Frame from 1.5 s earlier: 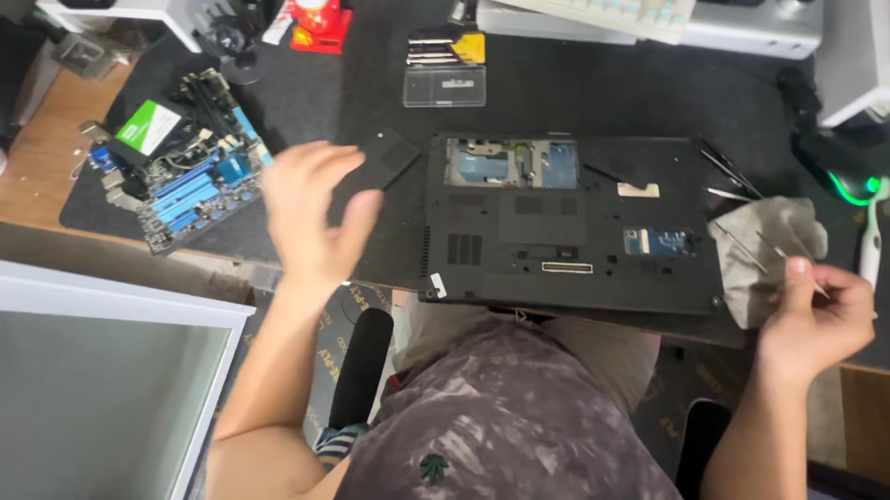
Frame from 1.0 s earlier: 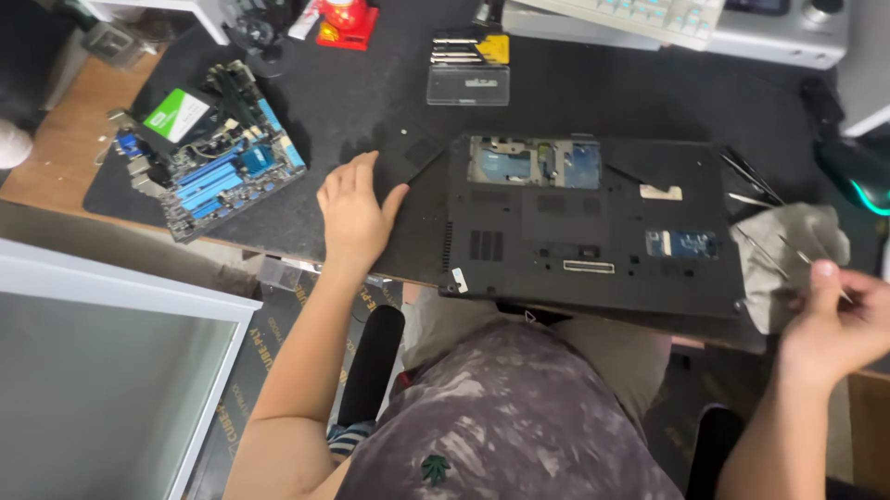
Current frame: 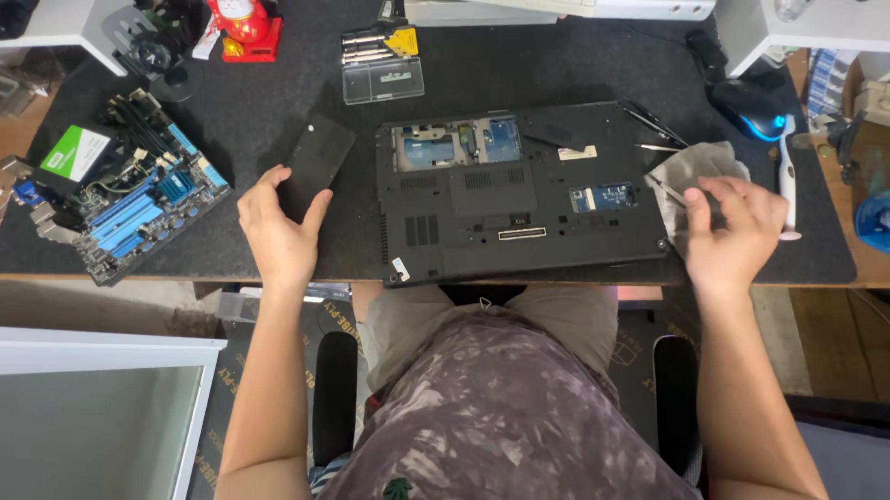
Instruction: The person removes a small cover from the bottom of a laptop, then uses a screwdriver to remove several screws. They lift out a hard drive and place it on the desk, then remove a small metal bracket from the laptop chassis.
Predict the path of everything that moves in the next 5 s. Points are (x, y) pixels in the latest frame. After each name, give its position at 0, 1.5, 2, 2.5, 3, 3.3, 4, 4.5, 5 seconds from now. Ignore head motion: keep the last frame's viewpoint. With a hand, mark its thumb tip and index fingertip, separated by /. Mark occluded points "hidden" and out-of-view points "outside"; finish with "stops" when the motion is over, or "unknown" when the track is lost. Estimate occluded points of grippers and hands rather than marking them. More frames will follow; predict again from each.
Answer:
black laptop cover panel: (314, 167) (444, 129) (480, 124) (433, 118) (448, 123) (454, 128) (454, 125) (456, 121) (496, 132)
left hand: (324, 194)/(289, 174) (446, 180)/(407, 115) (455, 46)/(456, 58) (376, 105)/(368, 109) (385, 123)/(372, 128) (390, 132)/(380, 141) (393, 132)/(383, 146) (394, 133)/(384, 146) (448, 156)/(427, 155)
right hand: (693, 189)/(702, 183) (497, 124)/(488, 78) (471, 31)/(467, 7) (586, 68)/(577, 68) (591, 87)/(584, 87) (585, 96)/(578, 92) (582, 98)/(576, 96) (580, 101)/(575, 98) (563, 132)/(555, 116)

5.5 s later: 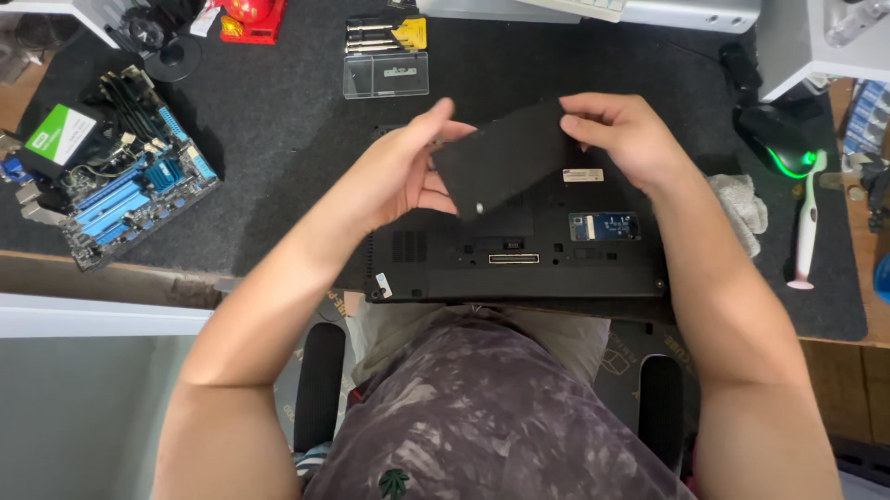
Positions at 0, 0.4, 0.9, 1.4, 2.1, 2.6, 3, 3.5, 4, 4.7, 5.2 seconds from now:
black laptop cover panel: (506, 156) (470, 150) (441, 138) (454, 141) (454, 142) (456, 139) (458, 136) (450, 135) (449, 146) stops
left hand: (449, 103)/(482, 135) (442, 122)/(419, 128) (425, 147)/(418, 154) (440, 150)/(440, 163) (444, 148)/(441, 164) (444, 147)/(443, 164) (446, 145)/(447, 161) (445, 143)/(451, 153) (380, 145)/(383, 137) (400, 170)/(393, 127) (409, 183)/(386, 121)
right hand: (566, 123)/(557, 101) (524, 82)/(513, 64) (576, 105)/(569, 97) (572, 113)/(565, 104) (563, 126)/(557, 115) (560, 127)/(552, 115) (531, 136)/(525, 116) (486, 168)/(472, 112) (485, 171)/(473, 124) (499, 157)/(488, 120) (542, 122)/(534, 98)

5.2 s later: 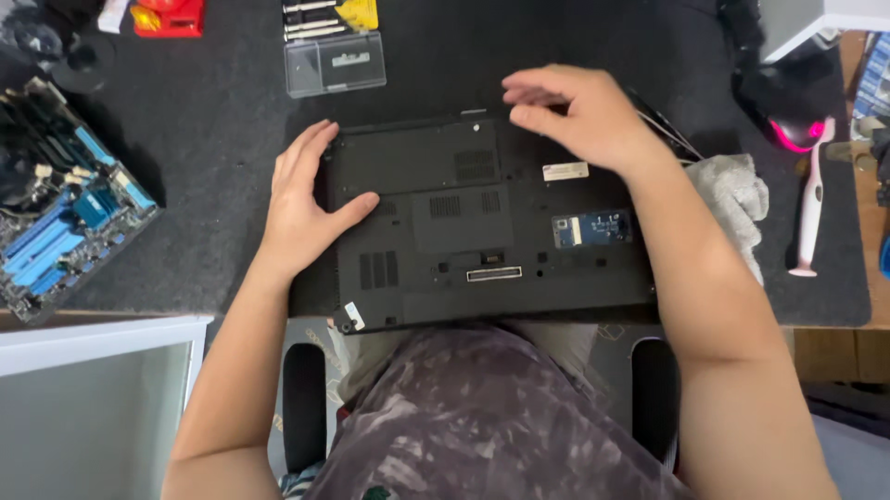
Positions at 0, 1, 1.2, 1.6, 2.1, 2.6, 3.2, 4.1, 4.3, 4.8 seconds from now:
left hand: (370, 197)/(336, 128) (368, 199)/(339, 130) (367, 201)/(342, 132) (368, 194)/(338, 135) (358, 191)/(344, 133) (361, 193)/(346, 136) (366, 192)/(350, 137) (320, 157)/(329, 120) (344, 179)/(344, 129) (358, 192)/(346, 131)
right hand: (515, 115)/(504, 86) (495, 155)/(486, 121) (493, 154)/(485, 123) (493, 149)/(483, 121) (495, 146)/(482, 124) (496, 146)/(483, 123) (498, 122)/(489, 114) (499, 128)/(490, 120) stops

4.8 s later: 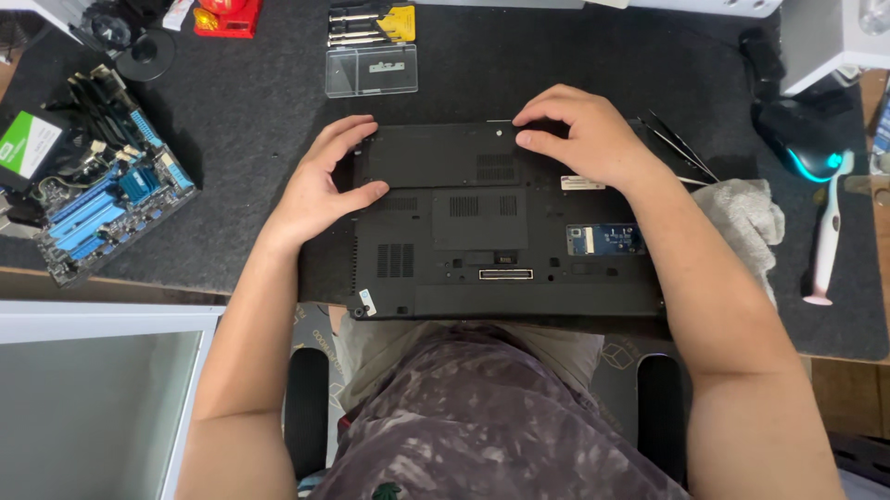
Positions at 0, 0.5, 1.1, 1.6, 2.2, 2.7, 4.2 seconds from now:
left hand: (382, 184)/(376, 127) (364, 178)/(370, 129) (373, 186)/(375, 129) (409, 189)/(393, 129) (429, 217)/(403, 144) (426, 230)/(421, 156) (380, 173)/(370, 110)
right hand: (523, 138)/(514, 129) (522, 137)/(514, 129) (521, 139)/(512, 128) (509, 158)/(502, 132) (476, 244)/(456, 149) (440, 259)/(422, 170) (465, 175)/(452, 127)

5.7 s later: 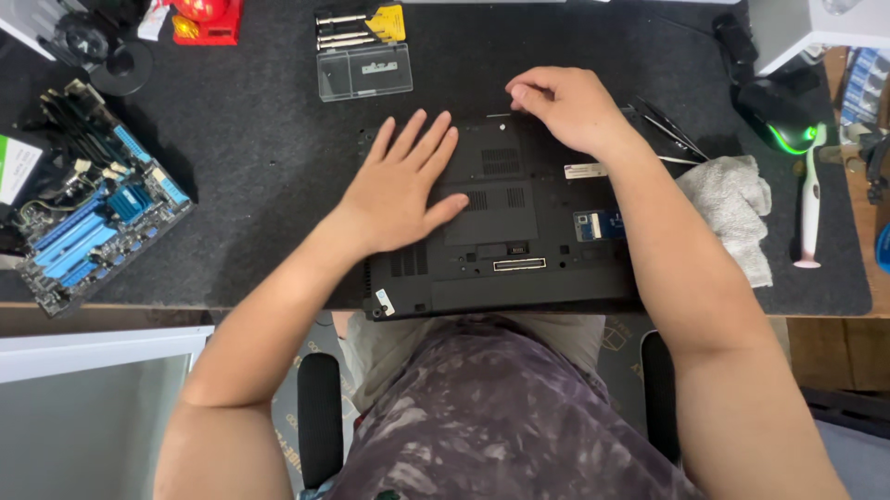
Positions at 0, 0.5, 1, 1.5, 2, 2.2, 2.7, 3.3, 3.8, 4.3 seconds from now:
small silver screwdriver: (700, 224) (700, 224) (700, 224) (700, 224) (691, 139) (719, 116) (748, 121) (729, 127) (709, 133) (727, 156)
left hand: (465, 198)/(455, 128) (473, 202)/(456, 132) (476, 197)/(460, 128) (460, 166)/(457, 138) (450, 143)/(458, 139) (449, 141)/(459, 135) stops

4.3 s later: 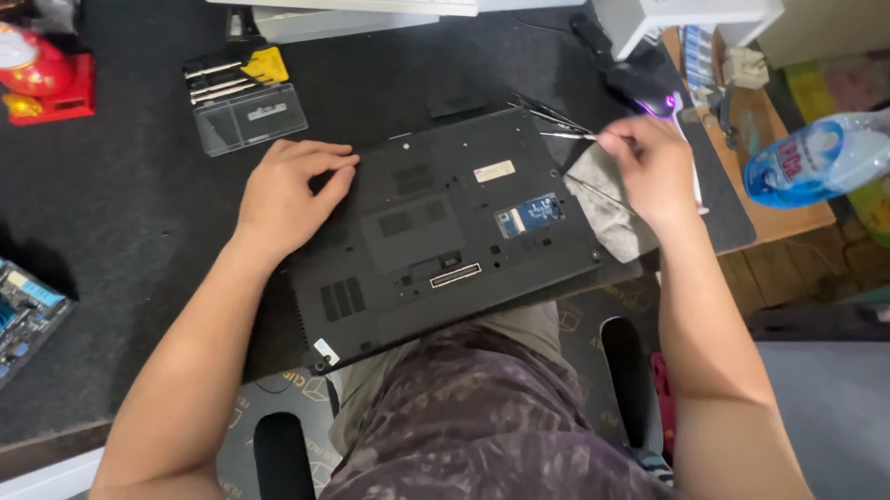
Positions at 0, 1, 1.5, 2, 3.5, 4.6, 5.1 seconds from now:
small silver screwdriver: (604, 136) (474, 46) (236, 58) (248, 71) (236, 151) (246, 159) (248, 156)
screwdriver set case with clear lid: (243, 100) (243, 100) (247, 104) (248, 123) (251, 149) (261, 150) (259, 149)
left hand: (348, 169)/(358, 162) (213, 108)/(217, 98) (238, 153)/(241, 147) (217, 180)/(192, 113) (189, 138)/(193, 138) (205, 141)/(212, 126) (207, 136)/(209, 127)
right hand: (604, 135)/(608, 138) (494, 53)/(491, 51) (263, 64)/(272, 66) (261, 76)/(268, 65) (208, 131)/(213, 111) (218, 136)/(211, 125) (229, 120)/(226, 114)

